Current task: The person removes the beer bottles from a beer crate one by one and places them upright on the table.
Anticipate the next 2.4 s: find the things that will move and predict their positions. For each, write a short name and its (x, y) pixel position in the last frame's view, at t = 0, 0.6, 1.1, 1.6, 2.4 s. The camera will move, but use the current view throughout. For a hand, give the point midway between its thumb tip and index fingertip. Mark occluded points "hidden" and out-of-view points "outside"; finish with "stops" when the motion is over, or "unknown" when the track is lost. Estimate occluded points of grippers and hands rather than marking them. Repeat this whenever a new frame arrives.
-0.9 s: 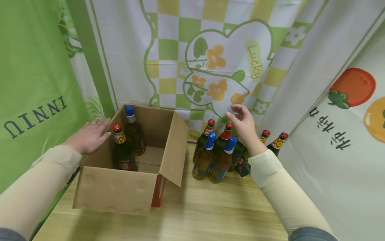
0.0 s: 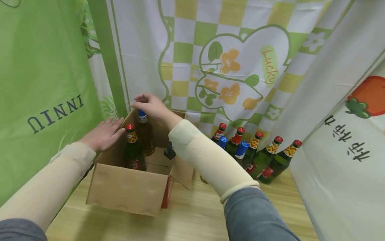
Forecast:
green beer bottle with red cap: (134, 152) (134, 153) (136, 158) (140, 155) (142, 134)
right hand: (137, 103) (131, 131) (129, 148) (133, 139) (128, 102)

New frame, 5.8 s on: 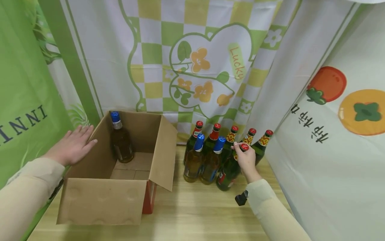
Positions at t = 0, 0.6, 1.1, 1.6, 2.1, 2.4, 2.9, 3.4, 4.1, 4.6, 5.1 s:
green beer bottle with red cap: (230, 170) (229, 166) (228, 166) (215, 167) stops
golden beer bottle with blue cap: (122, 140) (122, 140) (122, 140) (122, 140) (122, 140) (122, 140) (122, 140) (120, 140) (125, 146) (126, 130) (139, 117)
right hand: (236, 144) (234, 141) (233, 140) (242, 114) (186, 87) (148, 81) (114, 96) (116, 116) (119, 120) (118, 101) (122, 72)

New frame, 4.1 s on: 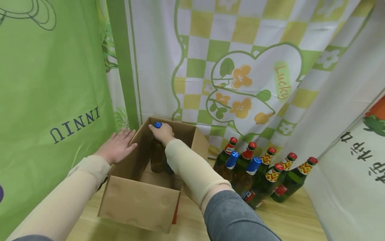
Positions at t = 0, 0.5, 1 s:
golden beer bottle with blue cap: (158, 151) (163, 136) (181, 126)
right hand: (157, 126) (161, 109) (174, 84)

